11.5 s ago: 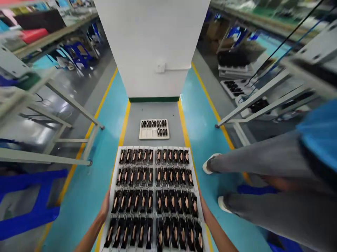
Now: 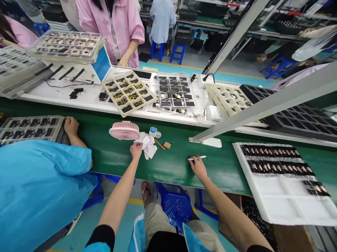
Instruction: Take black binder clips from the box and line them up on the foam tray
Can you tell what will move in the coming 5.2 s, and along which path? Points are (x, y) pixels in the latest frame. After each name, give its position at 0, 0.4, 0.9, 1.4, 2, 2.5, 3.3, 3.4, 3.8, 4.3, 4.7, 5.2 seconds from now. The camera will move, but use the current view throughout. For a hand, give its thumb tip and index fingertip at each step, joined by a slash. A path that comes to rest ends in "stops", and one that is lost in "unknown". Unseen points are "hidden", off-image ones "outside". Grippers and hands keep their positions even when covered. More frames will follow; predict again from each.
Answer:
white pen: (197, 158) (198, 159) (199, 159) (222, 154) (217, 150) (214, 151) (204, 150) stops
small white paper slip: (138, 142) (139, 141) (150, 152) (199, 156) (199, 153) (198, 152) stops
left hand: (142, 143)/(141, 143) (142, 143)/(141, 144) (151, 155)/(149, 153) (197, 153)/(196, 153) (197, 154)/(197, 150) (197, 155)/(195, 150) (194, 154)/(194, 150) stops
right hand: (190, 160)/(191, 158) (196, 167)/(196, 160) (198, 163)/(197, 158) (233, 153)/(225, 156) (230, 146)/(225, 151) (209, 151)/(209, 151) (197, 151)/(200, 152) stops

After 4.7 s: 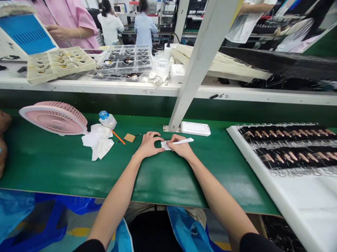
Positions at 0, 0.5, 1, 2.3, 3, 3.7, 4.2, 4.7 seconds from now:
right hand: (168, 142)/(173, 144) (168, 141)/(173, 144) (168, 141)/(173, 144) (170, 142)/(175, 143) (173, 140)/(177, 142) stops

